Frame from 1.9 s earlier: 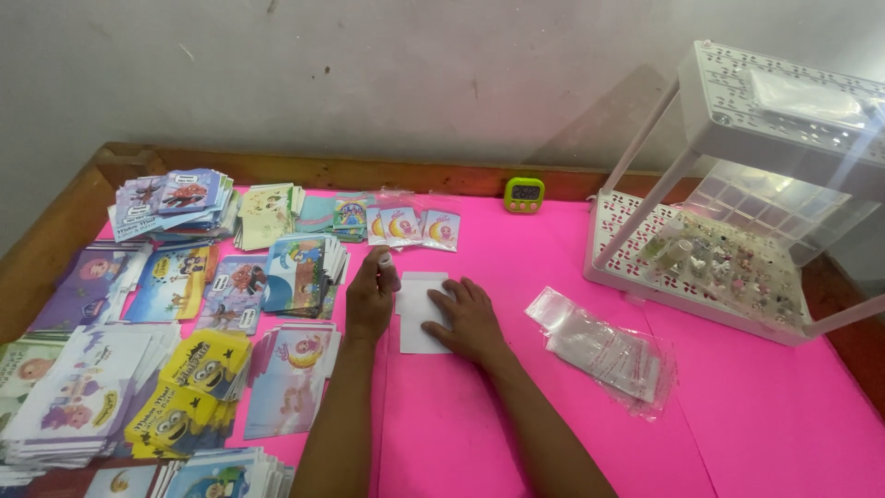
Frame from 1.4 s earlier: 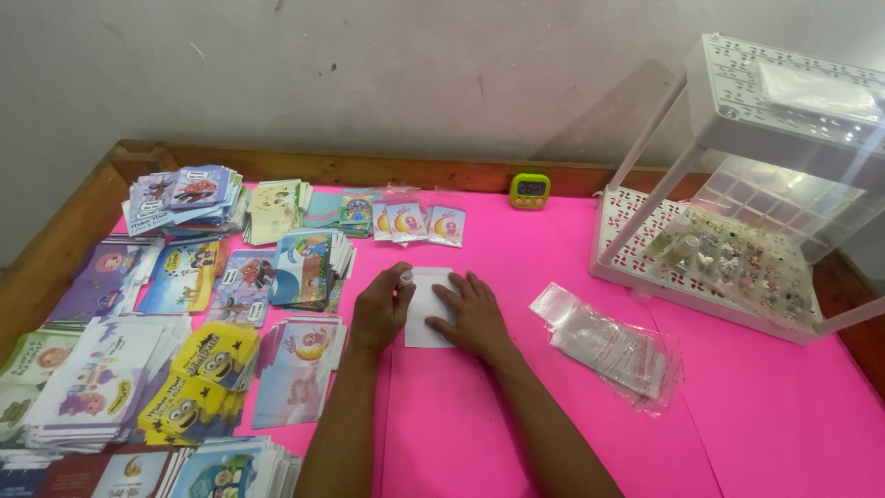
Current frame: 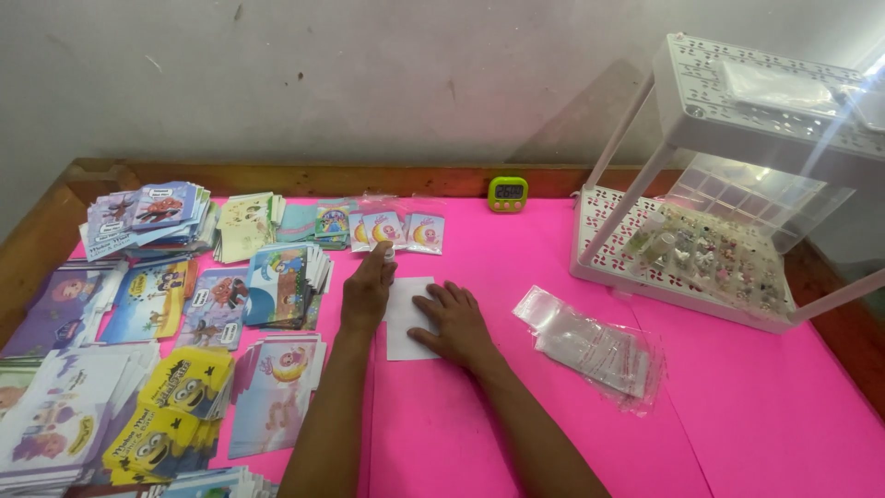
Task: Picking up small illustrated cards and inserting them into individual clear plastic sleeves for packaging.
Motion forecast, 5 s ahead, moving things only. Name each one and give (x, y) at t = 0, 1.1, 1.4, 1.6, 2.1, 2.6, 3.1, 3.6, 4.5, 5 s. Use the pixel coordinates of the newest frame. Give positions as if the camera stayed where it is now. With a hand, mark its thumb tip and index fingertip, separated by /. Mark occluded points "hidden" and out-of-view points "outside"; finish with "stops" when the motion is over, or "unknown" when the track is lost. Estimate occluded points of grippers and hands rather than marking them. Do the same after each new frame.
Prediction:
purple glue stick: (389, 263) (409, 260) (422, 257) (433, 256) (410, 276) (344, 257) stops
left hand: (395, 264)/(388, 244) (409, 265)/(409, 245) (424, 264)/(422, 243) (436, 261)/(433, 242) (395, 289)/(406, 266) (353, 268)/(330, 237) (355, 303)/(349, 279) (369, 300)/(374, 296) (374, 294)/(381, 285) (378, 294)/(379, 277)

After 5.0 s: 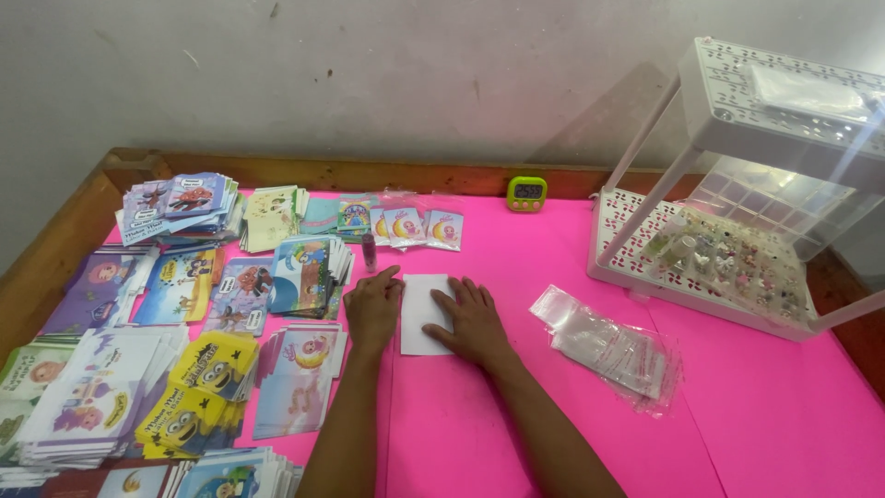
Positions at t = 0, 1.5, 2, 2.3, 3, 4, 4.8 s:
left hand: (397, 287)/(399, 271) (401, 310)/(412, 270) (402, 309)/(418, 277) (402, 307)/(423, 286) (403, 314)/(411, 288) (416, 312)/(409, 306) (400, 304)/(405, 281)
right hand: (426, 326)/(432, 294) (425, 328)/(436, 289) (426, 328)/(439, 291) (426, 327)/(438, 292) (426, 361)/(433, 295) (437, 306)/(438, 286) (444, 306)/(452, 269)

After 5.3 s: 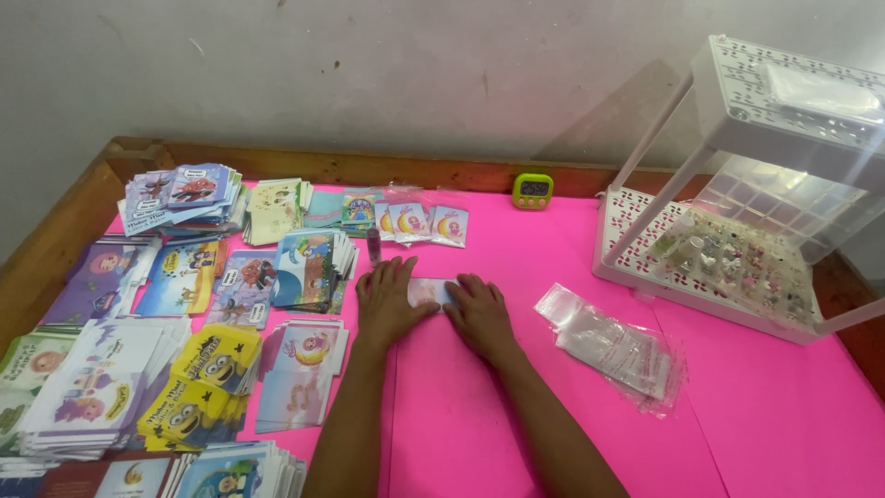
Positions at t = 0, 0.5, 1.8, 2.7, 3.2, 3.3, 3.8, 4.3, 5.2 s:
moon-illustrated paper card with white back: (430, 295) (431, 295) (438, 299) (445, 278) (459, 261) (458, 257) (448, 225) (462, 262) (460, 262)
left hand: (439, 306)/(415, 260) (412, 305)/(418, 272) (421, 298)/(401, 242) (433, 290)/(420, 255) (432, 286)/(430, 273) (430, 282)/(434, 280) (434, 236)/(439, 239) (437, 258)/(440, 259) (457, 270)/(450, 274)
right hand: (447, 307)/(446, 285) (452, 304)/(450, 285) (455, 303)/(459, 270) (461, 295)/(473, 258) (467, 289)/(494, 251) (467, 289)/(494, 251) (466, 288)/(487, 253) (467, 291)/(475, 273) (475, 292)/(463, 287)

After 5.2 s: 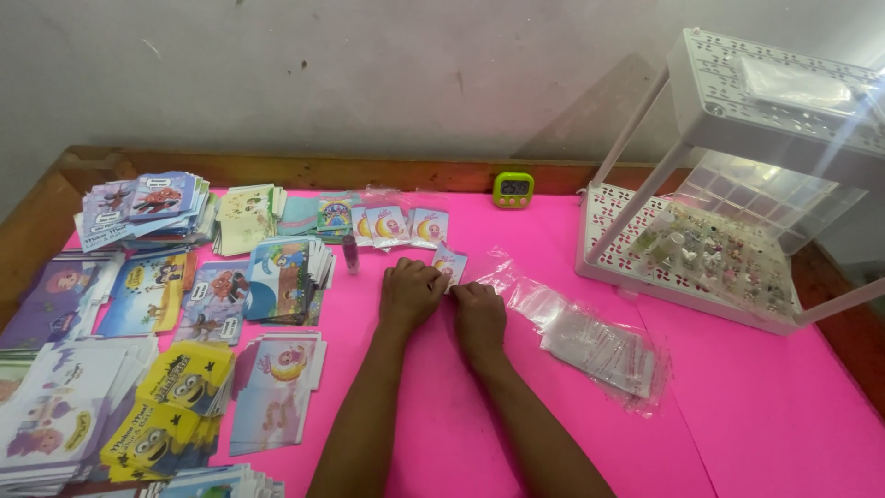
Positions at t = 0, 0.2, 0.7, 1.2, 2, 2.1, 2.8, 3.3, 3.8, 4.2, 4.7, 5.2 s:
clear plastic sleeve: (494, 274) (481, 273) (442, 289) (442, 307) (443, 311) (441, 315) (450, 325) (456, 326) stops
left hand: (443, 276)/(437, 281) (447, 273)/(431, 290) (428, 263)/(420, 290) (440, 281)/(437, 283) (438, 271)/(442, 270) (443, 275)/(444, 267) (439, 277)/(437, 278) (435, 280)/(426, 244) (431, 283)/(423, 291) (434, 288)/(435, 289) (428, 287)/(432, 276) (430, 287)/(436, 272)
right hand: (463, 298)/(451, 293) (456, 292)/(444, 291) (446, 295)/(437, 303) (464, 278)/(477, 261) (454, 285)/(453, 286) (449, 290)/(448, 292) (451, 285)/(458, 285) (454, 283)/(460, 278) (457, 286)/(469, 266) (458, 283)/(464, 273) stops

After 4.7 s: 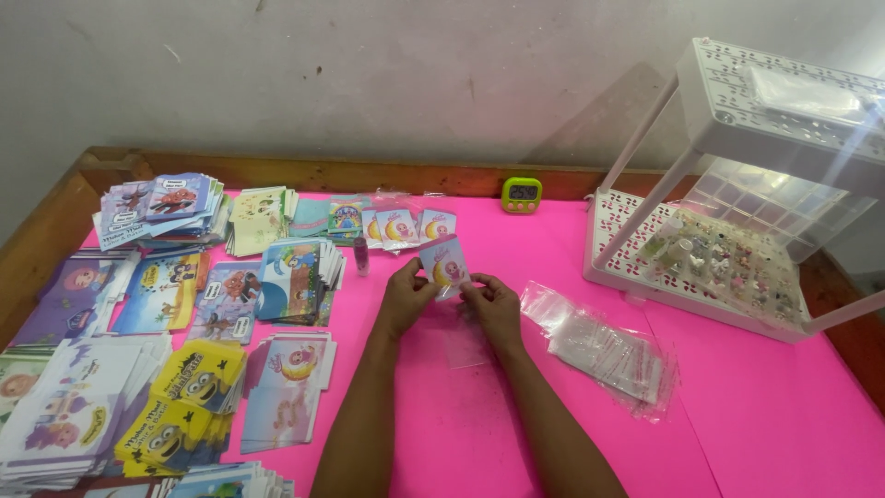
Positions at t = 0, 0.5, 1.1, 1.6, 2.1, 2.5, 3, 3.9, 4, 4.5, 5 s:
moon-illustrated paper card with white back: (444, 267) (439, 267) (441, 270) (443, 276) (442, 273) (444, 272) (445, 273) (435, 265) (435, 264) (436, 266) (426, 259)
right hand: (465, 286)/(469, 278) (463, 285)/(468, 278) (469, 285)/(474, 276) (471, 286)/(474, 276) (463, 289)/(469, 282) (464, 285)/(469, 284) (461, 286)/(472, 278) (458, 304)/(457, 293) (463, 299)/(458, 294) (458, 303)/(455, 297) (452, 316)/(445, 310)

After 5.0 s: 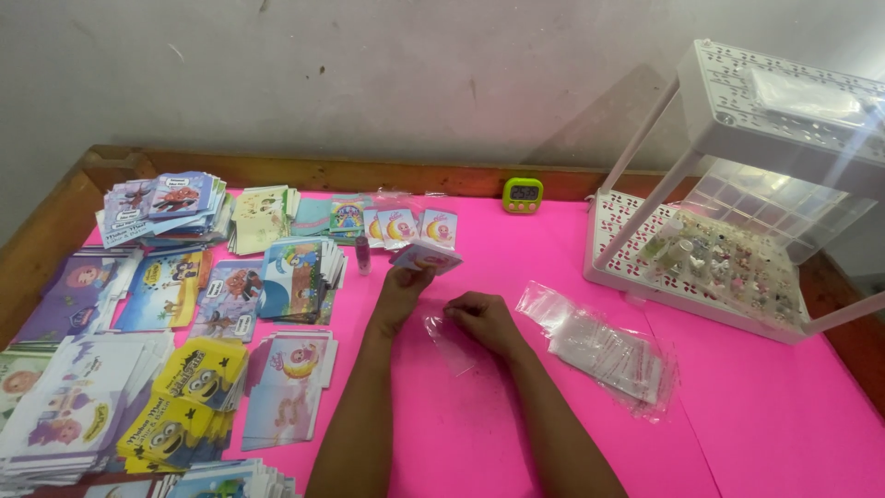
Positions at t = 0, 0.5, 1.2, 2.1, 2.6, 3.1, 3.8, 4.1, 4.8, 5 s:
moon-illustrated paper card with white back: (427, 257) (438, 253) (444, 263) (451, 264) (448, 267) (455, 262) (451, 260) (460, 264) (437, 281) (413, 262)
clear plastic sleeve: (449, 339) (457, 331) (463, 331) (466, 328) (469, 331) (470, 339) (466, 323) (474, 343) (464, 335) (465, 338)
left hand: (432, 276)/(435, 268) (436, 269)/(445, 261) (435, 271)/(445, 271) (445, 276)/(439, 290) (441, 289)/(444, 288) (444, 277)/(453, 269) (441, 269)/(441, 289) (446, 270)/(445, 289) (445, 292)/(440, 275) (425, 259)/(408, 247)
right hand: (452, 315)/(446, 309) (461, 300)/(458, 296) (464, 304)/(455, 299) (461, 295)/(461, 297) (471, 290)/(481, 275) (456, 296)/(464, 288) (466, 287)/(476, 283) (465, 291)/(469, 296) (457, 303)/(461, 302) (458, 296)/(462, 297)

